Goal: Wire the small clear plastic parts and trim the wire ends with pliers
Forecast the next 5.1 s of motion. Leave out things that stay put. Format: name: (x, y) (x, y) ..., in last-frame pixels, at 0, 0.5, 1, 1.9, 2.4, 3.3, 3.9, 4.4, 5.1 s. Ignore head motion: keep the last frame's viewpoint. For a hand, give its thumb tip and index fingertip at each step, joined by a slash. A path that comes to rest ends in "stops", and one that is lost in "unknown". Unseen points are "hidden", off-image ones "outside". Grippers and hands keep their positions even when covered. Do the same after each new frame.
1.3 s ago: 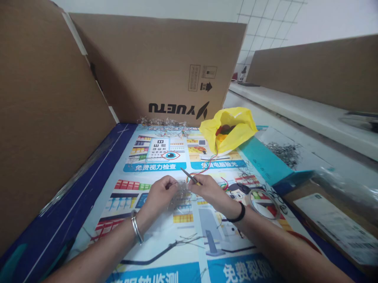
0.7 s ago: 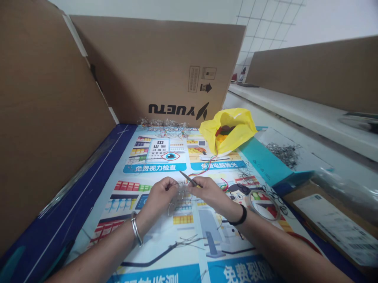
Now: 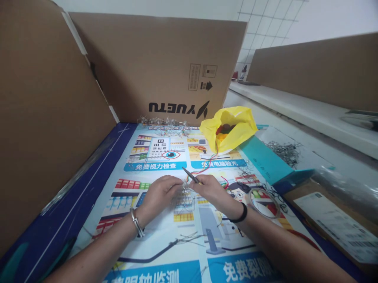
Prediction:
yellow-handled pliers: (196, 180) (195, 183) (194, 183) (193, 188) (191, 188) (197, 185) (194, 186) stops
wire cluster with clear plastic parts: (184, 194) (183, 197) (184, 198) (181, 196) (181, 197) (176, 194) stops
left hand: (178, 186)/(183, 185) (177, 187)/(179, 190) (176, 189)/(181, 192) (178, 181)/(178, 186) (178, 184)/(182, 186) (176, 180)/(176, 184) stops
right hand: (190, 184)/(195, 190) (189, 185)/(194, 192) (189, 186)/(193, 192) (189, 190)/(195, 196) (188, 190)/(193, 196) (196, 187)/(198, 189) (196, 188)/(196, 188) stops

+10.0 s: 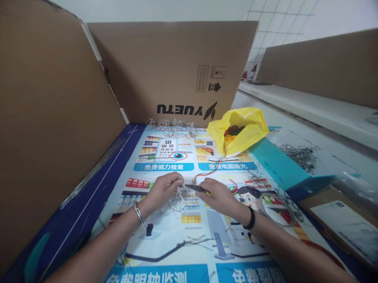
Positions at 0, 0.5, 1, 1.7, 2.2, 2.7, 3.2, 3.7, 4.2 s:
yellow-handled pliers: (201, 189) (198, 191) (199, 191) (201, 183) (192, 186) stops
wire cluster with clear plastic parts: (180, 197) (179, 200) (179, 201) (173, 190) (172, 188) (170, 185) stops
left hand: (181, 181)/(183, 187) (183, 183)/(184, 188) (183, 184)/(185, 189) (174, 174)/(175, 180) (171, 171)/(172, 177) (167, 168)/(170, 173) (169, 170)/(169, 176) (166, 169)/(162, 178) (165, 169)/(159, 177)
right hand: (197, 193)/(201, 195) (197, 195)/(198, 194) (197, 195)/(198, 193) (202, 188)/(203, 182) (195, 186)/(193, 186) (180, 180)/(179, 177) (181, 178)/(181, 178) (179, 179)/(179, 180) (179, 177)/(178, 177)

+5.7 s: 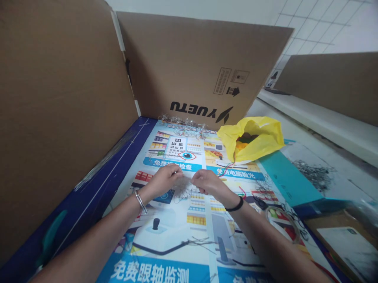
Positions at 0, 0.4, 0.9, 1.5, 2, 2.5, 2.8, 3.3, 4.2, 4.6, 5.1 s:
right hand: (193, 182)/(193, 183) (191, 182)/(191, 185) (195, 177)/(195, 178) (193, 178)/(193, 181) (191, 181)/(190, 178) (192, 182)/(188, 176) (190, 184)/(184, 178) (190, 185)/(184, 178) (190, 179)/(192, 181) (191, 180)/(187, 175) (191, 179)/(185, 176)

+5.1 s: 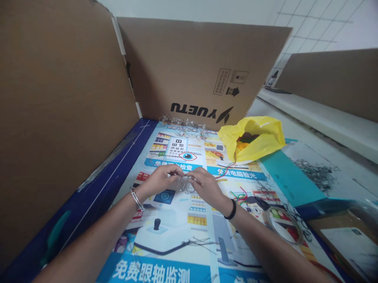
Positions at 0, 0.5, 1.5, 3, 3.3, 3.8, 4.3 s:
wire cluster with clear plastic parts: (185, 184) (184, 185) (184, 185) (188, 184) (191, 184) (191, 182) (190, 162)
left hand: (177, 178)/(184, 177) (178, 179)/(184, 178) (179, 180)/(183, 182) (184, 177)/(185, 180) (184, 184)/(189, 186) (186, 182)/(189, 184) (188, 165)/(192, 166)
right hand: (192, 180)/(185, 176) (191, 181)/(185, 179) (191, 181)/(187, 181) (194, 178)/(190, 178) (195, 177)/(193, 179) (194, 177)/(191, 179) (195, 165)/(193, 163)

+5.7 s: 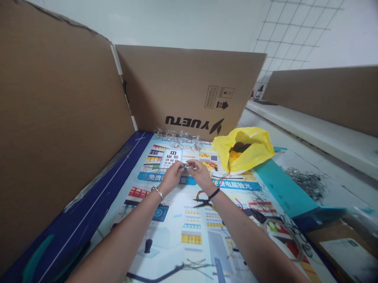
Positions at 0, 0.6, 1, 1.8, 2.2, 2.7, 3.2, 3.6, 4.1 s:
right hand: (190, 170)/(187, 163) (187, 173)/(183, 166) (187, 172)/(185, 166) (188, 171)/(186, 167) (189, 173)/(186, 170) (190, 173)/(187, 174) (192, 173)/(187, 173) (194, 175)/(188, 175) (195, 169)/(190, 168)

